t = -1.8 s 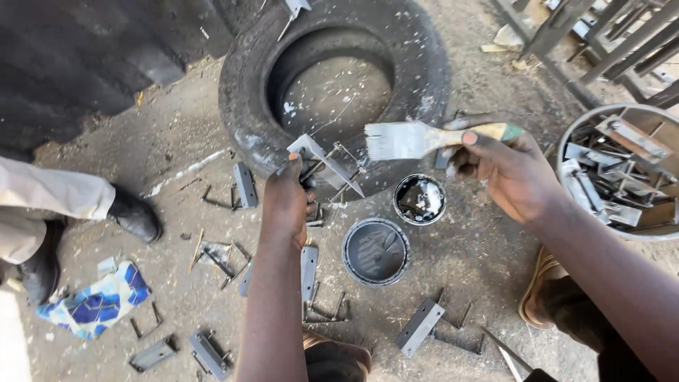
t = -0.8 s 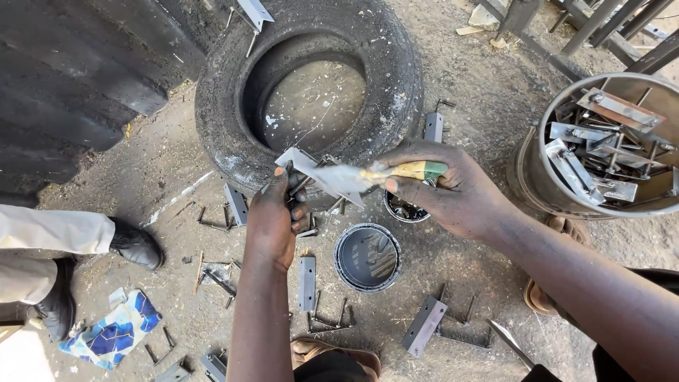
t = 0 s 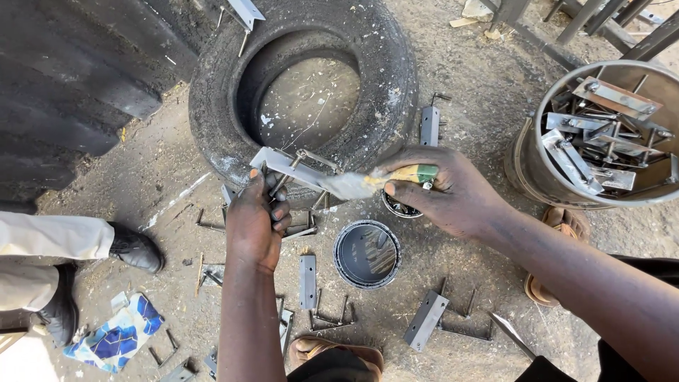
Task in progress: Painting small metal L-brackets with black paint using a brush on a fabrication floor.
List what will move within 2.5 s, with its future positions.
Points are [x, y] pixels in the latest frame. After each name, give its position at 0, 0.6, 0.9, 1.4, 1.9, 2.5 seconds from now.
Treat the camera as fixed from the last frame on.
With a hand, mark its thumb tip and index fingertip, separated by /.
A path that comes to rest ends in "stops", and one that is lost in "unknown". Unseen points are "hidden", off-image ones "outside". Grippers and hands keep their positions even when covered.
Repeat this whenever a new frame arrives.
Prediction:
paintbrush with green-tipped wooden handle: [373, 181] [393, 160] [397, 161] [411, 133] [412, 113] [394, 133]
grey metal L-bracket with bolts: [297, 173] [293, 169] [301, 171] [316, 185] [330, 223] [358, 215]
left hand: [257, 178]/[274, 181] [240, 179]/[259, 180] [252, 180]/[268, 181] [264, 183]/[282, 188] [274, 199]/[292, 213] [312, 195]/[319, 217]
right hand: [390, 180]/[373, 167] [415, 155]/[410, 152] [419, 151]/[411, 153] [432, 119]/[423, 121] [452, 110]/[435, 97] [423, 127]/[405, 119]

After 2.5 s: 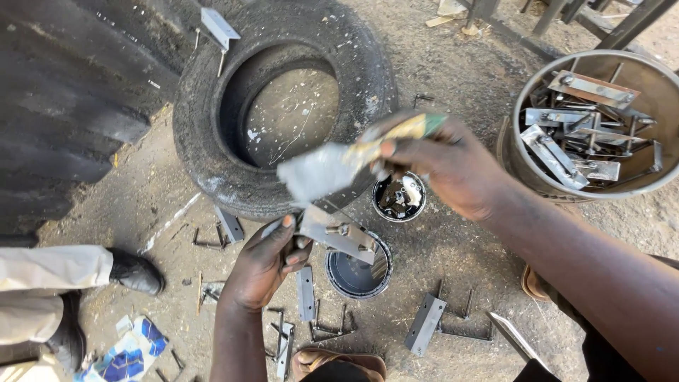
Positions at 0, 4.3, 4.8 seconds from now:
grey metal L-bracket with bolts: [337, 235] outside outside
left hand: [290, 219]/[299, 239] outside outside

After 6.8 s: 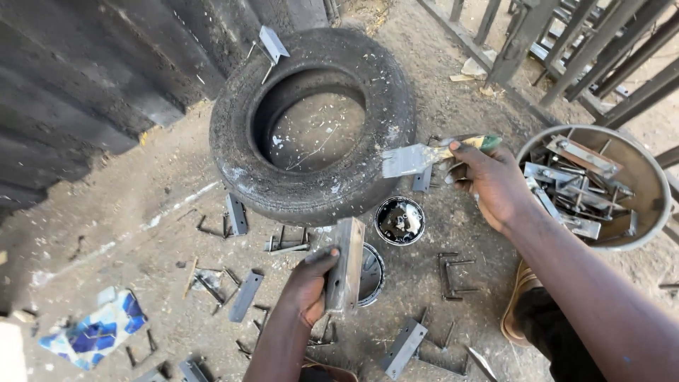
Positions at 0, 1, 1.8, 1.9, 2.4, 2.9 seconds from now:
paintbrush with green-tipped wooden handle: [435, 155] [413, 192] [425, 185] [425, 180] [365, 258] [348, 259]
bare metal L-bracket with two holes: [345, 265] [360, 224] [345, 206] [320, 198] [276, 172] [269, 178]
left hand: [339, 249]/[347, 249] [332, 232]/[339, 228] [317, 232]/[323, 237] [294, 224]/[302, 231] [267, 205]/[275, 201] [254, 204]/[267, 199]
right hand: [456, 146]/[453, 156] [400, 201]/[399, 202] [410, 171]/[415, 173] [420, 164]/[434, 184] [363, 260]/[370, 260] [346, 264]/[362, 275]

